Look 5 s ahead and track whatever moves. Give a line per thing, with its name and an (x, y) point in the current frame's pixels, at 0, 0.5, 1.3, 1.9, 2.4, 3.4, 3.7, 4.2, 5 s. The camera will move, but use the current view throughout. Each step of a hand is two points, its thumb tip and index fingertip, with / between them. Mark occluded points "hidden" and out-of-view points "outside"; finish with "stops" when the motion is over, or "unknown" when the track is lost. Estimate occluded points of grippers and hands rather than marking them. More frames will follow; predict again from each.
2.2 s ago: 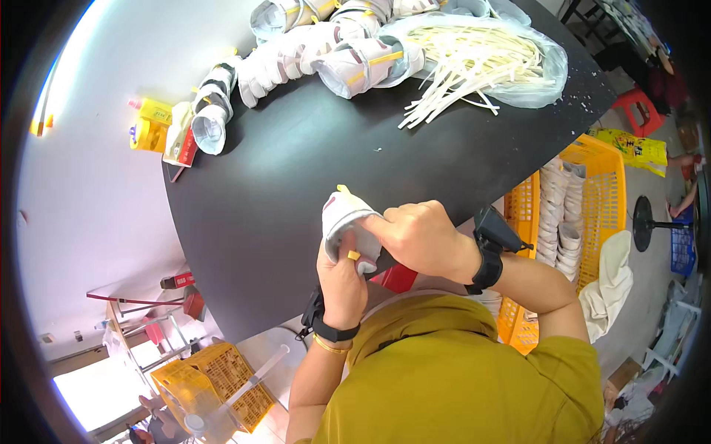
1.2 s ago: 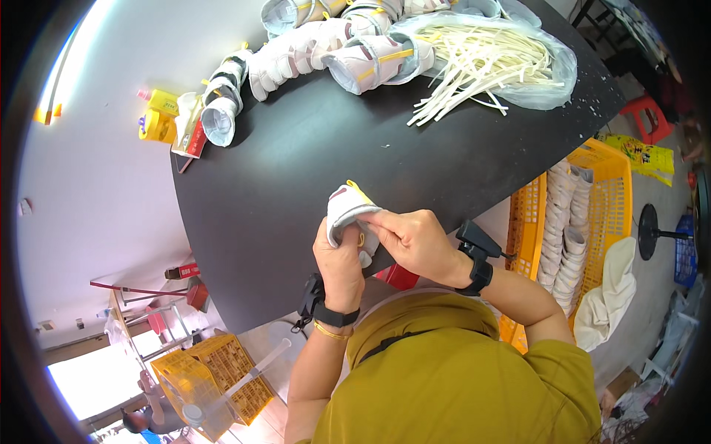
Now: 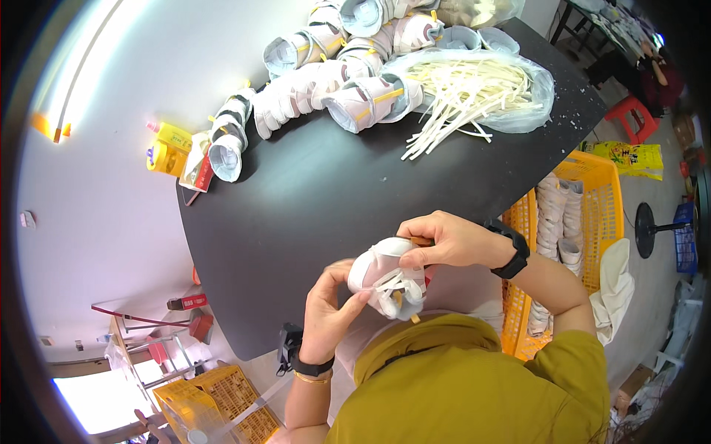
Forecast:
white and pink shoe upper: (389, 277) (364, 297) (350, 289) (338, 265) (343, 276) (349, 278) (341, 274) (341, 275) (353, 255)
wooden-handled lacing awl: (420, 240) (412, 266) (397, 257) (383, 254) (377, 277) (379, 275) (382, 272) (393, 286) (390, 279)
left hand: (362, 292)/(352, 270) (338, 291)/(340, 285) (330, 290)/(345, 277) (325, 273)/(328, 264) (332, 285)/(334, 268) (345, 292)/(348, 275) (331, 282)/(340, 267) (332, 277)/(341, 265) (366, 283)/(352, 263)
right hand: (401, 266)/(401, 258) (393, 295)/(376, 283) (374, 283)/(374, 274) (386, 261)/(377, 253) (363, 280)/(358, 274) (369, 281)/(358, 270) (371, 281)/(369, 269) (372, 290)/(382, 275) (375, 278)/(376, 270)

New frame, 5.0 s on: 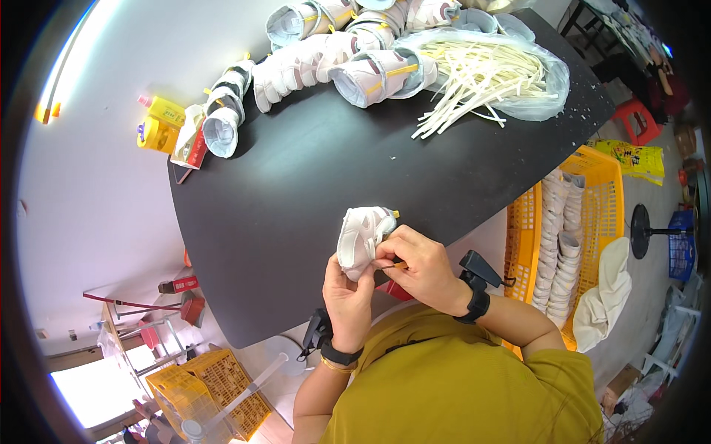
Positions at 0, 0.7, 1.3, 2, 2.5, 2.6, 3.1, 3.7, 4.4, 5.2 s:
white and pink shoe upper: (363, 238) (365, 237) (365, 236) (372, 290) (307, 311) (266, 251) (203, 166) (216, 147) stops
white and pink shoe upper: (358, 81) (358, 81) (358, 81) (358, 81) (358, 81) (358, 81) (358, 81) (336, 187) (370, 256) (362, 250)
wooden-handled lacing awl: (398, 264) (391, 270) (397, 266) hidden hidden hidden (376, 149) (373, 192) (369, 239) (405, 235)
left hand: (372, 267)/(357, 245) (371, 267)/(364, 250) (369, 262)/(363, 248) (376, 298)/(371, 277) (297, 286)/(303, 284) (245, 248)/(248, 245) (214, 159)/(210, 150) (326, 191)/(343, 189) (361, 251)/(369, 244) (355, 259)/(363, 251)
right hand: (381, 262)/(384, 254) (383, 261)/(388, 258) (387, 262)/(390, 254) (375, 269)/(378, 270) (353, 322)/(335, 324) (337, 290)/(317, 280) (378, 147)/(378, 129) (351, 220)/(348, 211) (370, 237)/(360, 209) (393, 240)/(395, 234)

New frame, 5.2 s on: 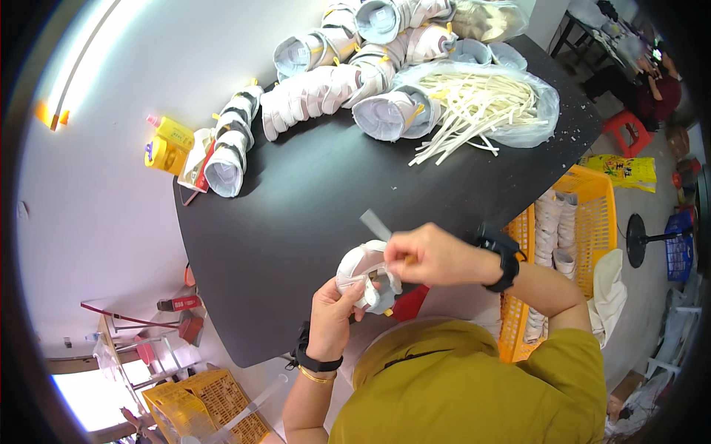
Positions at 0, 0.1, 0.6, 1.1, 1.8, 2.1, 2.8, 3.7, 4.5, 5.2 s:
white and pink shoe upper: (369, 275) (369, 276) (373, 275) (372, 274) (366, 272) (366, 270) (373, 264) (345, 275) (372, 296) (391, 293)
wooden-handled lacing awl: (405, 260) (398, 280) (397, 287) (397, 289) (384, 289) (383, 286) hidden (398, 281) (406, 298) (410, 273)
flat white shoelace: (380, 231) (375, 281) (371, 255) (372, 255) (380, 250) (380, 251) (385, 241) (367, 235) (409, 258) (403, 260)
left hand: (359, 283)/(366, 276) (368, 287)/(372, 279) (372, 293)/(371, 283) (371, 292)/(369, 280) (365, 291)/(363, 281) (365, 297)/(362, 287) (354, 296)/(358, 281) (329, 300)/(341, 286) (366, 315)/(377, 302) (378, 325)/(389, 312)
right hand: (395, 265)/(396, 259) (390, 288)/(392, 281) (389, 291)/(393, 283) (391, 292)/(392, 281) (391, 294)/(390, 295) (392, 299)/(399, 298) (374, 300)/(381, 300) (410, 295)/(406, 291) (397, 322)/(388, 305) (389, 275)/(390, 274)

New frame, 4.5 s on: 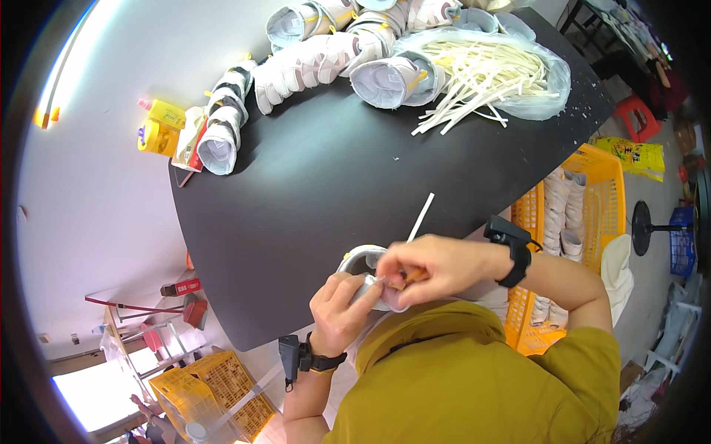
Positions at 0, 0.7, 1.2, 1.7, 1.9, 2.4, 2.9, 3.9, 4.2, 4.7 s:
white and pink shoe upper: (372, 275) (388, 276) (381, 265) (382, 264) (383, 265) (347, 247) (352, 256) (361, 250) (370, 264) (365, 260)
wooden-handled lacing awl: (410, 276) (415, 249) (417, 254) (419, 249) (420, 245) (411, 270) (408, 262) (401, 263) (403, 266) (403, 253)
flat white shoelace: (413, 233) (407, 235) (399, 248) (398, 248) (399, 246) (373, 233) (366, 292) (384, 240) (396, 267) (392, 258)
left hand: (368, 295)/(379, 280) (381, 305)/(392, 292) (384, 297)/(392, 283) (382, 292)/(389, 276) (375, 295)/(390, 281) (348, 267)/(346, 260) (350, 273)/(359, 264) (366, 278)/(366, 262) (371, 287)/(374, 274) (368, 282)/(370, 267)
right hand: (400, 303)/(391, 284) (393, 251)/(393, 250) (400, 276)/(403, 266) (395, 261)/(402, 260) (395, 254)/(404, 257) (406, 269)/(395, 264) (387, 268)/(375, 271) (385, 275)/(379, 261) (386, 280)/(377, 274) (381, 257)/(383, 257)

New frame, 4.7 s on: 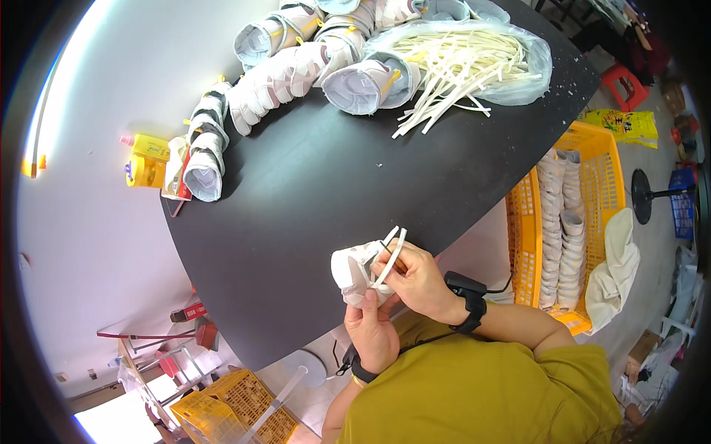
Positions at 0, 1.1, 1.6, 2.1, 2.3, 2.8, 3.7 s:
white and pink shoe upper: (360, 272) (375, 272) (371, 276) (372, 275) (372, 275) (366, 276) (366, 281)
wooden-handled lacing awl: (397, 261) (418, 266) (411, 277) (411, 300) (409, 300) (392, 292) (386, 297)
flat white shoelace: (387, 268) (383, 282) (383, 263) (378, 295) (379, 294) (385, 301) (387, 305)
right hand: (375, 267)/(377, 268) (396, 285)/(389, 269) (390, 287)/(388, 281) (398, 311)/(400, 304) (397, 307)/(405, 300) (397, 308)/(395, 292) (397, 304)/(392, 300)

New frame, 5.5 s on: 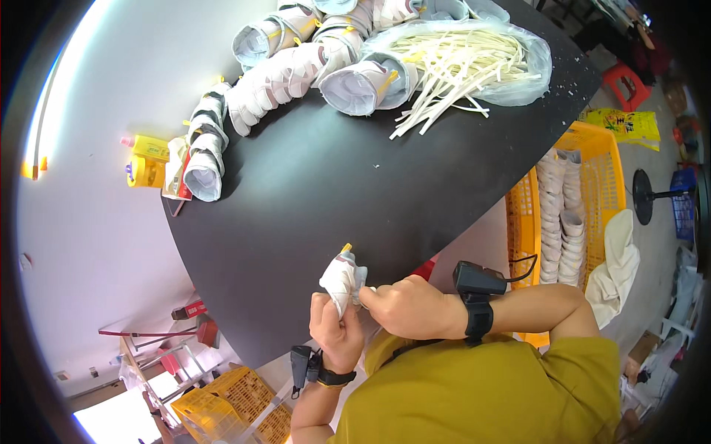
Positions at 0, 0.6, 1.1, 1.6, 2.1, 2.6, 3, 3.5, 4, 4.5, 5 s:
white and pink shoe upper: (342, 280) (350, 275) (344, 275) (344, 270) (354, 272) (364, 276) (375, 279) (374, 275) (372, 264) (368, 267) (373, 271)
wooden-handled lacing awl: hidden (371, 292) (360, 286) (371, 277) (386, 265) (385, 261) (375, 245) (366, 236) (377, 187) (399, 268) (405, 270)
flat white shoelace: hidden (371, 300) (360, 296) (361, 297) (363, 297) (370, 285) (369, 282) (368, 279) (367, 276) (372, 276) (376, 281)
left hand: (345, 299)/(346, 298) (350, 293)/(349, 286) (344, 289)/(342, 285) (342, 289)/(337, 278) (347, 297)/(354, 289) (370, 298)/(378, 292) (363, 300)/(369, 290) (362, 276)/(361, 271) (355, 269)/(360, 260) (357, 270)/(363, 259) (363, 276)/(368, 263)
right hand: (364, 312)/(376, 312) (381, 295)/(388, 294) (365, 302)/(373, 303) (362, 300)/(369, 296) (385, 284)/(386, 272) (379, 282)/(375, 279) (366, 255)/(364, 253) (368, 255)/(369, 259) (368, 203)/(372, 201) (395, 271)/(391, 264) (392, 283)/(391, 275)

